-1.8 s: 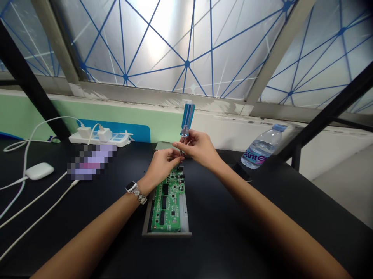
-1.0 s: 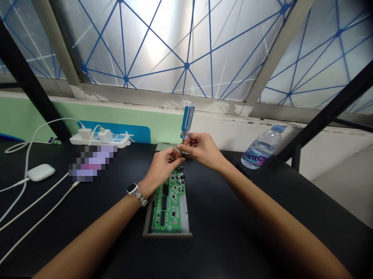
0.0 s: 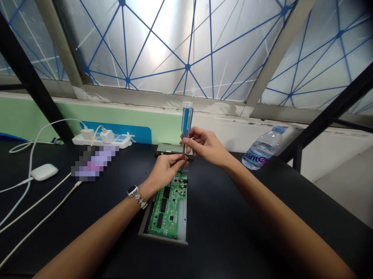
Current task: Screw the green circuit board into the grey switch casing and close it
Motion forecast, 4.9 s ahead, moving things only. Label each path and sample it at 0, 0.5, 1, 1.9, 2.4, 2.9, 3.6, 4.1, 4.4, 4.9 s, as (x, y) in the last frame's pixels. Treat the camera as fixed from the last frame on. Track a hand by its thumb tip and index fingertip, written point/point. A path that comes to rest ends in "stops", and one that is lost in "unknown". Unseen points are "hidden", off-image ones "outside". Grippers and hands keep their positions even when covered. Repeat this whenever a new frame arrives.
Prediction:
blue-handled screwdriver: (185, 136) (189, 140) (195, 139) (196, 126) (213, 186) (232, 220) stops
grey switch casing with green circuit board: (167, 208) (167, 208) (167, 208) (169, 199) (170, 194) (171, 191) (173, 177) (174, 169) stops
grey casing cover: (173, 150) (173, 150) (173, 150) (173, 150) (173, 150) (173, 151) (199, 132) (190, 159) (187, 162) (187, 162)
left hand: (187, 160)/(190, 159) (188, 162)/(191, 161) (187, 162)/(191, 161) (164, 165)/(164, 162) (163, 171)/(158, 177) (165, 172)/(161, 176) (167, 158)/(165, 153) (173, 149)/(166, 149) stops
right hand: (181, 141)/(185, 141) (188, 145)/(187, 139) (185, 144)/(187, 137) (190, 129)/(198, 128) (201, 174)/(211, 176) (190, 160)/(193, 156) (208, 138)/(210, 141) (204, 157)/(195, 160) (201, 161)/(193, 162) (203, 161)/(194, 162)

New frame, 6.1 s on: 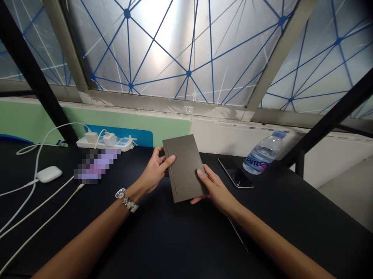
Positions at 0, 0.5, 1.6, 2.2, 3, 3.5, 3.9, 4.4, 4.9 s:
blue-handled screwdriver: (234, 228) (234, 228) (234, 228) (234, 228) (218, 199) (226, 163) (228, 163) (228, 164) (225, 139)
grey switch casing with green circuit board: (182, 170) (188, 157) (170, 174) (177, 171) (180, 170) stops
grey casing cover: (186, 168) (189, 156) hidden hidden hidden hidden hidden hidden hidden
left hand: (176, 155)/(169, 149) (152, 171)/(149, 169) (162, 160)/(162, 161) (181, 170)/(183, 171) (183, 173)/(181, 172) (179, 159)/(178, 167) (178, 158)/(177, 166) (179, 159)/(177, 166) (186, 162)/(185, 167)
right hand: (197, 171)/(190, 166) (199, 175)/(198, 157) (194, 185)/(180, 173) (186, 183)/(174, 174) (209, 191)/(216, 193) (218, 161)/(218, 163) (220, 160)/(219, 161) (219, 160)/(215, 160) (210, 138)/(210, 143)

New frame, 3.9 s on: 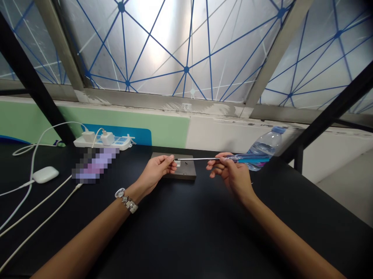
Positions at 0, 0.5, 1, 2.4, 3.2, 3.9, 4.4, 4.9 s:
blue-handled screwdriver: (226, 159) (226, 159) (221, 133) (194, 135) (195, 137) (193, 137) stops
left hand: (176, 155)/(175, 164) (177, 156)/(175, 164) (185, 160)/(183, 164) (188, 167)/(193, 167) (190, 165)/(189, 165) (192, 163)/(186, 163) (188, 163)/(192, 167) (192, 164)/(185, 165)
right hand: (218, 157)/(218, 158) (217, 156)/(214, 157) (208, 134)/(208, 140) (188, 152)/(183, 150) (185, 151)/(185, 148) (182, 151)/(186, 156) (186, 152)/(181, 149) (184, 152)/(191, 151)

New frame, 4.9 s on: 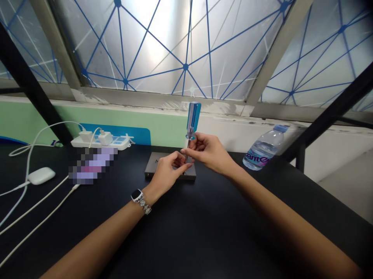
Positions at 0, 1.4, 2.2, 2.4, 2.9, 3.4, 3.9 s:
left hand: (192, 164)/(185, 165) (190, 165)/(195, 164) (192, 165)/(192, 164) (190, 165)/(193, 165) (192, 166)/(188, 163) (189, 165)/(192, 163) (190, 166)/(191, 160)
right hand: (183, 152)/(191, 150) (186, 151)/(182, 150) (181, 151)/(191, 151) (184, 152)/(184, 148) (185, 153)/(187, 155) (181, 151)/(187, 150) (186, 153)/(183, 154)

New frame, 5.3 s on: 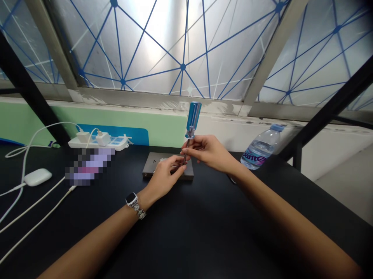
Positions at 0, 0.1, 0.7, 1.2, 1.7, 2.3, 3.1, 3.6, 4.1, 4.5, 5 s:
blue-handled screwdriver: (189, 135) (190, 135) (189, 135) (188, 135) (188, 136) (186, 136) (201, 128) (205, 135) (208, 164) stops
grey switch casing with green circuit board: (168, 165) (168, 165) (168, 165) (168, 165) (168, 165) (168, 165) (169, 165) (169, 166) (171, 165) (173, 167) (168, 193)
left hand: (187, 166)/(189, 161) (187, 166)/(186, 163) (186, 166)/(189, 164) (187, 166)/(189, 158) (188, 165)/(182, 166) (182, 165)/(187, 162) (175, 179)/(183, 177) (176, 179)/(183, 179) (177, 180)/(182, 159) (181, 179)/(177, 159) (177, 177)/(182, 171)
right hand: (183, 151)/(183, 152) (181, 151)/(185, 153) (177, 149)/(184, 151) (185, 153)/(182, 156) (179, 152)/(188, 156) (182, 155)/(185, 156) (189, 138)/(193, 142) (196, 140)/(197, 145) (201, 162)/(204, 166) stops

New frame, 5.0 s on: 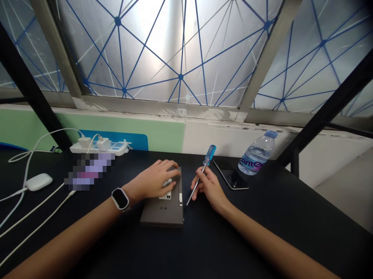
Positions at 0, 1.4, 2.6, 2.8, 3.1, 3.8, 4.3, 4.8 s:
blue-handled screwdriver: (202, 170) (202, 170) (183, 140) stops
left hand: (174, 182)/(179, 176) (167, 170)/(180, 171) (166, 170)/(177, 173) (166, 170)/(176, 174) (167, 170)/(176, 174) (169, 167)/(171, 170) (168, 165)/(172, 169) (176, 167)/(178, 175)
right hand: (196, 168)/(198, 173) (195, 167)/(197, 172) (174, 150)/(177, 149) (174, 150)/(177, 148) (173, 151)/(176, 148) (173, 151)/(173, 151) (175, 151)/(172, 150) (175, 151)/(169, 150)

